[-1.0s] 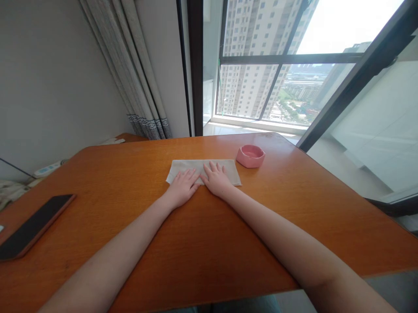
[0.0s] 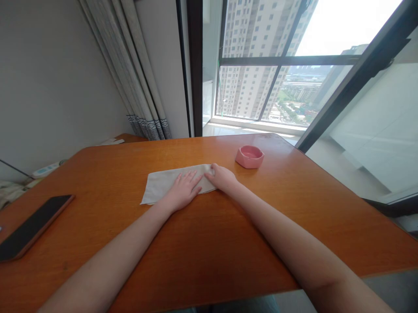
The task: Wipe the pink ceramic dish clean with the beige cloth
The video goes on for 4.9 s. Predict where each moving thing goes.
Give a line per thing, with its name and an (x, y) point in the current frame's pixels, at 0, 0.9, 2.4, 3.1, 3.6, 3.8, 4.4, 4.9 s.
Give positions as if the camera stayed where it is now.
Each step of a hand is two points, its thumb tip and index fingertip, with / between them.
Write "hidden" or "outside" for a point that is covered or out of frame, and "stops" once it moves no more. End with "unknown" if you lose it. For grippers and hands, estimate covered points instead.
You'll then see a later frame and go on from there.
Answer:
beige cloth: (179, 183) (183, 177) (189, 177) (177, 179) (176, 179) (173, 181) stops
left hand: (200, 187)/(201, 175) (152, 178)/(147, 183) (158, 181)/(152, 185) (148, 179)/(142, 175) (152, 169)/(151, 163) (172, 176)/(173, 172) (188, 187)/(192, 181) (169, 182)/(174, 168)
right hand: (206, 175)/(211, 169) (201, 177)/(207, 166) (217, 169)/(220, 169) (199, 182)/(202, 174) (198, 182)/(202, 177) (189, 187)/(192, 181) (186, 191)/(188, 184) (182, 197)/(181, 193)

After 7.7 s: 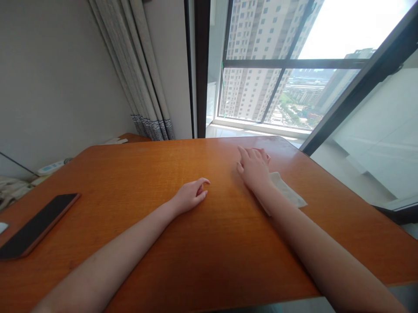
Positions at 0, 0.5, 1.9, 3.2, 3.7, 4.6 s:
beige cloth: (280, 190) (280, 190) (280, 190) (199, 206) (111, 220) (101, 218)
pink ceramic dish: (257, 157) (254, 159) (132, 169) stops
left hand: (205, 193)/(209, 186) (207, 195)/(209, 193) (146, 174)/(140, 170) (215, 247)/(222, 217) (129, 236)/(124, 236) (210, 182)/(215, 177)
right hand: (238, 167)/(237, 153) (248, 167)/(255, 164) (209, 191)/(203, 186) (222, 175)/(220, 175) (220, 177)/(220, 172) (213, 174)/(210, 171)

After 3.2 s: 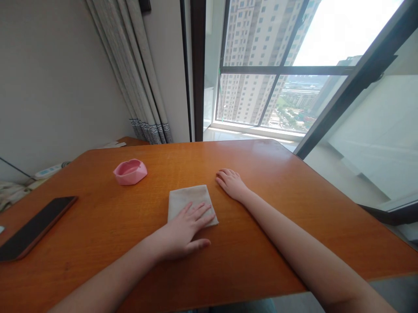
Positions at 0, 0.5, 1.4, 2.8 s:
beige cloth: (191, 206) (107, 221) (98, 218) (98, 218)
pink ceramic dish: (131, 172) (131, 172) (131, 172) (150, 165)
left hand: (207, 245)/(215, 217) (125, 237)/(120, 237) (205, 184)/(210, 179) (158, 171)/(154, 173)
right hand: (216, 177)/(215, 177) (214, 179)/(215, 175) (207, 176)/(205, 173) (207, 174)/(206, 172)

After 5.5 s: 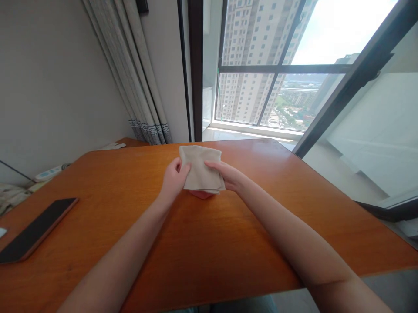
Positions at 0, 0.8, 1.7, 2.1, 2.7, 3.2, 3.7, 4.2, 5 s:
beige cloth: (202, 169) (209, 182) (203, 180) (199, 182) (199, 180) (196, 182) (197, 182) (202, 178) (200, 178)
pink ceramic dish: (202, 192) (201, 181) (188, 175) (186, 174) stops
left hand: (189, 164)/(184, 170) (193, 176)/(195, 174) (183, 175)/(178, 164) (182, 179)/(175, 164) (182, 179)/(172, 164) (182, 179)/(172, 166) (183, 177)/(172, 169) (188, 177)/(173, 166) (185, 180)/(175, 163)

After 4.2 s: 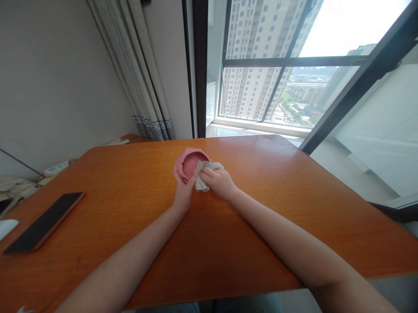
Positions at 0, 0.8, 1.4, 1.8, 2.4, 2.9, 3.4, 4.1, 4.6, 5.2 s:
right hand: (202, 177)/(202, 180) (203, 179)/(199, 179) (205, 177)/(201, 178) (202, 180)/(200, 181) (201, 179)/(201, 180) (203, 179)/(202, 180) (203, 180)/(202, 180) (203, 179)/(201, 180) (207, 179)/(205, 179) (206, 177)/(200, 167)

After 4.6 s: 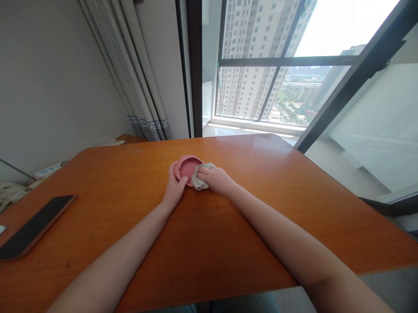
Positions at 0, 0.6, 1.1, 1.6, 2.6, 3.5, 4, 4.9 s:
beige cloth: (202, 175) (199, 169) (189, 178) (193, 180) (205, 175) (204, 178) (194, 180) (192, 181)
pink ceramic dish: (189, 170) (185, 171) (180, 167) (189, 166) (193, 171) (192, 172) (191, 171) (188, 168)
left hand: (186, 177)/(178, 162) (184, 173)/(178, 164) (178, 169)/(173, 166) (187, 170)/(181, 163) (186, 168)/(186, 163) (188, 168)/(191, 162) unknown
right hand: (202, 179)/(200, 179) (201, 177)/(195, 167) (189, 188)/(182, 178) (192, 182)/(192, 181) (198, 181)/(200, 179) (198, 183)/(200, 180) (188, 187)/(192, 180) (190, 184)/(186, 179)

